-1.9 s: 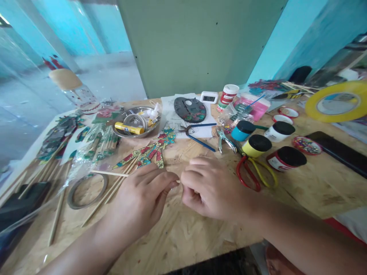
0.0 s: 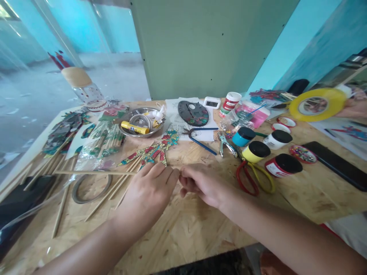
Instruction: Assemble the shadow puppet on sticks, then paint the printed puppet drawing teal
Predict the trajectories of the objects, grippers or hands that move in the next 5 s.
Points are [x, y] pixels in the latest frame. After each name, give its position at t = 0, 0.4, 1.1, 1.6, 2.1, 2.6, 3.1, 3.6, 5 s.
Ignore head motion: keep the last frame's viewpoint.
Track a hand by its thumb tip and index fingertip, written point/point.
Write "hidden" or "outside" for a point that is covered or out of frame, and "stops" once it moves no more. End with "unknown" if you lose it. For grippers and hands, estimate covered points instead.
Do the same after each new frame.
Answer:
thin wooden stick: [118, 173] [136, 174] [121, 163] [119, 163] [122, 163] [120, 161] [123, 158] [123, 158] [120, 158]
blue-handled pliers: [196, 135] [196, 135] [199, 136] [204, 131] [189, 151] [183, 154] [186, 154] [189, 156] [186, 157]
left hand: [170, 183]/[176, 181] [172, 170]/[176, 170] [153, 148]/[158, 151] [151, 147]/[158, 148] [152, 146]/[157, 150] [151, 149]/[158, 146] [152, 150]/[159, 147] [151, 150]/[158, 148] [154, 153]/[159, 151]
right hand: [182, 175]/[188, 183] [185, 157]/[184, 181] [195, 142]/[196, 128] [197, 133]/[196, 127] [182, 135]/[172, 139] [172, 164]/[171, 142] [171, 167]/[176, 135] [173, 165]/[177, 141] [173, 165]/[176, 142]

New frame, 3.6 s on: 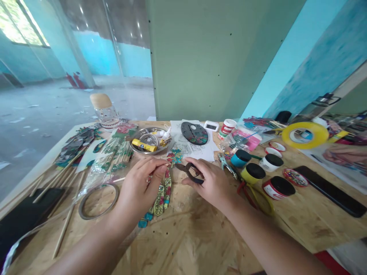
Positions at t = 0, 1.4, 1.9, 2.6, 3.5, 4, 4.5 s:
thin wooden stick: [140, 173] [137, 174] [131, 176] [135, 179] [133, 180] [139, 184] [139, 183]
blue-handled pliers: [196, 174] [193, 175] [191, 177] [192, 176] [196, 167] stops
left hand: [164, 168]/[169, 166] [166, 171]/[170, 169] [165, 171]/[169, 166] [166, 170]/[169, 167] [167, 169]/[165, 169] [174, 180]/[175, 181] [173, 183]/[174, 186]
right hand: [180, 182]/[184, 160] [180, 182]/[183, 161] [180, 182]/[180, 168] [181, 180]/[181, 166] [187, 173]/[192, 155] [177, 186]/[175, 191] [180, 187]/[180, 193]

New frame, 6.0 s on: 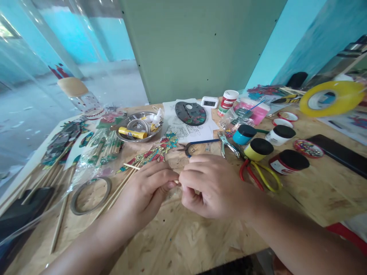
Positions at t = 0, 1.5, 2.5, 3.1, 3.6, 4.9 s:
thin wooden stick: [151, 174] [124, 176] [132, 175] [135, 173] [148, 177] [126, 180]
left hand: [172, 179]/[179, 186] [167, 171]/[170, 178] [163, 171]/[168, 170] [167, 175]/[173, 180] [172, 178]/[177, 186] [167, 174]/[172, 171]
right hand: [185, 184]/[194, 195] [173, 173]/[176, 185] [174, 175]/[173, 179] [184, 174]/[191, 184] [184, 181]/[191, 191] [177, 174]/[182, 185]

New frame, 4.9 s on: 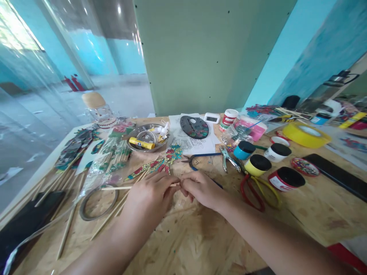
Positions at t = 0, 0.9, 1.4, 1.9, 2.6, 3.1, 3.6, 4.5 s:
thin wooden stick: [136, 187] [142, 189] [143, 190] [148, 185] [159, 187] [151, 183] [149, 197] [158, 190]
left hand: [174, 184]/[178, 182] [172, 182]/[174, 183] [171, 184]/[174, 187] [179, 189]/[179, 190] [179, 190]/[183, 199] [177, 187]/[180, 191] [179, 185]/[182, 188] [180, 190]/[189, 194]
right hand: [183, 185]/[187, 195] [180, 186]/[181, 191] [182, 186]/[183, 194] [191, 181]/[197, 194] [192, 191]/[202, 204] [190, 187]/[197, 197] [193, 174]/[201, 187] [194, 185]/[200, 198]

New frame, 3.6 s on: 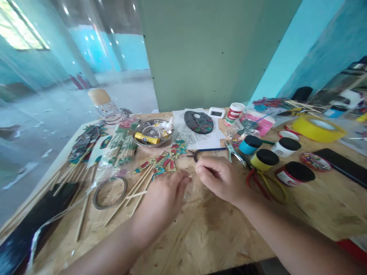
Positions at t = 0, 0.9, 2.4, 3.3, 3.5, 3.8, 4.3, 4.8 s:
thin wooden stick: [156, 189] [165, 182] [164, 180] [164, 180] [165, 180] [166, 181] [134, 179] [148, 182]
left hand: [185, 178]/[188, 181] [186, 182]/[195, 186] [185, 182]/[192, 185] [186, 182]/[193, 184] [186, 182]/[193, 184] [186, 181]/[192, 184] [178, 181]/[186, 177] [182, 180]/[185, 188]
right hand: [199, 168]/[207, 180] [200, 178]/[206, 190] [200, 182]/[206, 191] [200, 182]/[206, 191] [199, 183]/[207, 192] [199, 182]/[207, 193] [191, 180]/[199, 188] [195, 182]/[201, 188]

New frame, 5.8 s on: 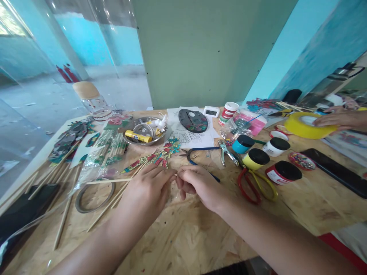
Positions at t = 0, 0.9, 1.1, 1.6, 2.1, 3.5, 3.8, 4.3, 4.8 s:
thin wooden stick: [131, 180] [140, 177] [142, 179] [145, 180] [147, 181] [160, 180] [148, 179] [115, 172] [135, 176]
left hand: [169, 178]/[177, 178] [168, 179]/[174, 177] [168, 177]/[173, 178] [170, 177]/[174, 180] [171, 178]/[175, 181] [176, 185]/[181, 193] [175, 185]/[179, 192] [170, 182]/[171, 185] [169, 175]/[174, 178]
right hand: [180, 177]/[181, 188] [180, 178]/[182, 191] [179, 181]/[176, 184] [181, 179]/[182, 185] [181, 179]/[181, 185] [191, 185]/[197, 198] [189, 184]/[192, 194] [179, 181]/[185, 186] [180, 170]/[181, 187]

